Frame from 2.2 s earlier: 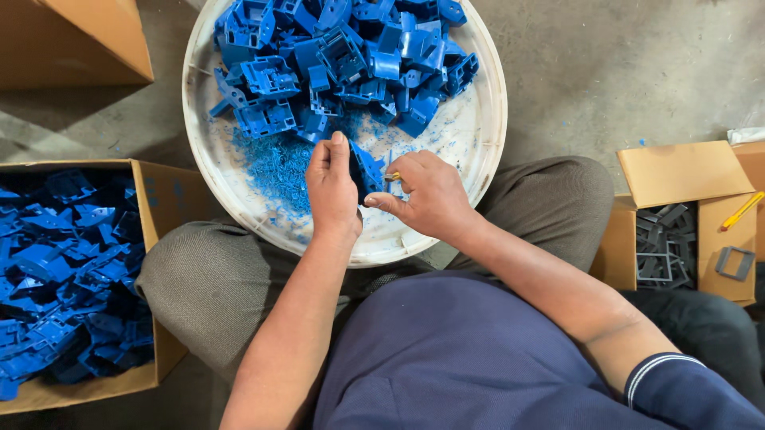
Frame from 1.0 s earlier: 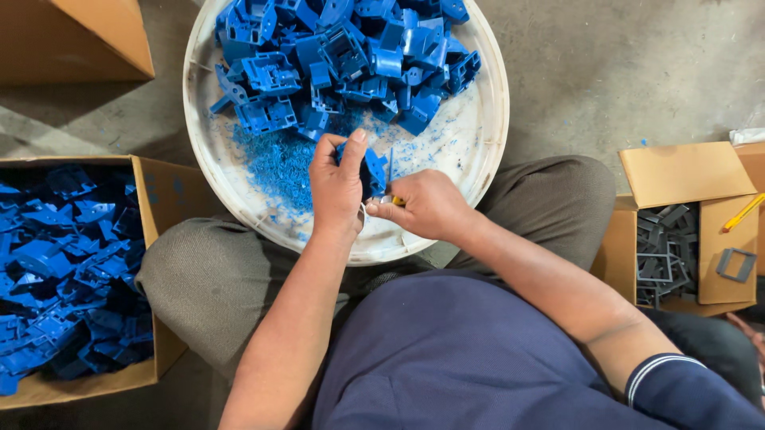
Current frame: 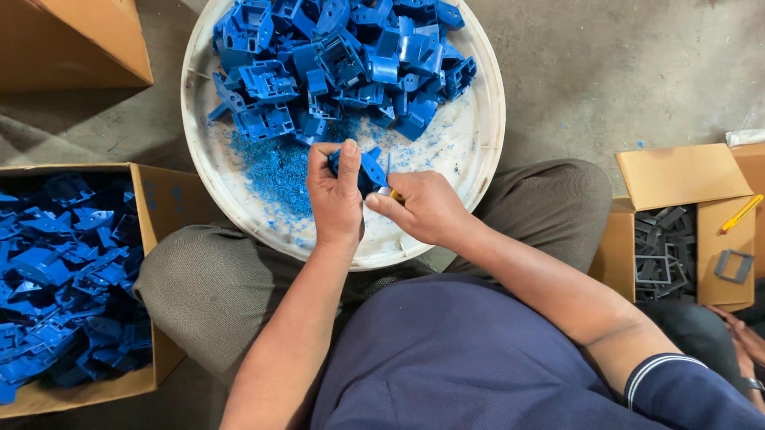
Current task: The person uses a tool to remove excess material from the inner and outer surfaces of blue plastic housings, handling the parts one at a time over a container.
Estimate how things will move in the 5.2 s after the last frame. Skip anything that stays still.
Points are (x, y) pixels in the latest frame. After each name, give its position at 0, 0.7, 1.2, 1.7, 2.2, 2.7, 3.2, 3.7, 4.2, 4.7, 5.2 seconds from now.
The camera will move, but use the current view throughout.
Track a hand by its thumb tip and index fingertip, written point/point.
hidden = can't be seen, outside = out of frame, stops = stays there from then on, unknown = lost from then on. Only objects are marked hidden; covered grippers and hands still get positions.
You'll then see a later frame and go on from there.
blue plastic housing: (368, 171) (371, 186) (369, 184) (372, 179) (375, 184) (373, 181) (373, 180) (382, 176) stops
yellow utility knife: (394, 195) hidden hidden (413, 174) (402, 192) (404, 204) (408, 193) (422, 176) (406, 159) (407, 163) (403, 184)
left hand: (350, 148)/(348, 158) (362, 151)/(360, 166) (357, 147)/(356, 165) (351, 150)/(356, 157) (347, 142)/(362, 169) (344, 146)/(358, 171) (348, 151)/(353, 140) (364, 146)/(364, 136) (369, 137)/(366, 138) stops
right hand: (373, 198)/(398, 201) (382, 162)/(396, 165) (391, 200)/(400, 195) (382, 197)/(399, 174) (377, 214)/(402, 194) (377, 217)/(411, 212) (377, 207)/(387, 188) (398, 176)/(400, 175) (372, 215)/(395, 158) (375, 215)/(404, 171) (371, 208)/(410, 192)

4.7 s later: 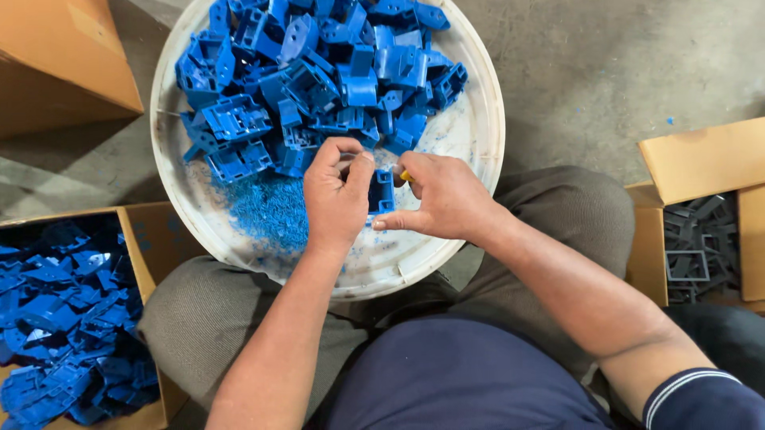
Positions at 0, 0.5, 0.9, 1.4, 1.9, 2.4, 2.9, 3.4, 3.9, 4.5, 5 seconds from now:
blue plastic housing: (379, 192) (378, 190) (375, 181) (369, 180) (373, 184) (374, 184) (374, 185) (376, 188) (376, 191) (375, 184) (375, 181)
yellow utility knife: (406, 176) (406, 198) (407, 188) (405, 166) (405, 170) (405, 169) (405, 171) (406, 172) (405, 181) (397, 192) (398, 178)
left hand: (368, 155)/(364, 156) (367, 156)/(362, 158) (359, 150)/(357, 151) (340, 148)/(357, 148) (348, 147)/(366, 150) (349, 149)/(366, 150) (349, 151)/(367, 155) (351, 152)/(368, 157) (356, 154)/(371, 161) (351, 152)/(357, 182) (355, 151)/(361, 178)
right hand: (379, 234)/(406, 183) (375, 227)/(414, 204) (382, 203)/(410, 200) (374, 203)/(402, 170) (372, 205)/(402, 176) (371, 204)/(401, 174) (371, 205)/(402, 175) (371, 208)/(403, 177) (373, 211)/(407, 183) (375, 202)/(401, 205) (372, 206)/(402, 179)

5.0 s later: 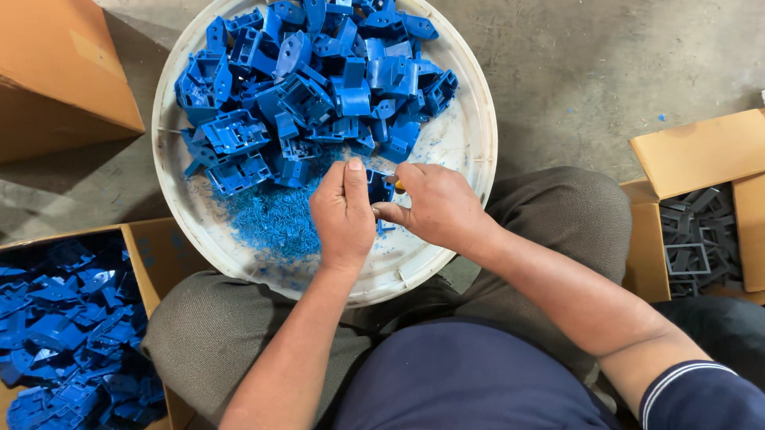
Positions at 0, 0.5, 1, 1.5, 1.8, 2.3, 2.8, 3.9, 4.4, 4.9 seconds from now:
yellow utility knife: (399, 185) (399, 196) (400, 185) (404, 191) (404, 193) (412, 181) (428, 159) (397, 186) (392, 195) (395, 192)
left hand: (355, 161)/(362, 187) (354, 162)/(361, 187) (362, 170)/(357, 177) (366, 192)/(358, 182) (366, 193)/(358, 181) (368, 177)/(360, 173) (365, 171)/(360, 171) (359, 161)/(367, 179) stops
right hand: (375, 214)/(403, 185) (374, 210)/(406, 202) (374, 211)/(398, 188) (374, 211)/(405, 195) (374, 209)/(412, 199) (381, 203)/(402, 184) (405, 169)/(411, 162) (373, 237)/(395, 187) (369, 233)/(397, 197) (369, 235)/(397, 194)

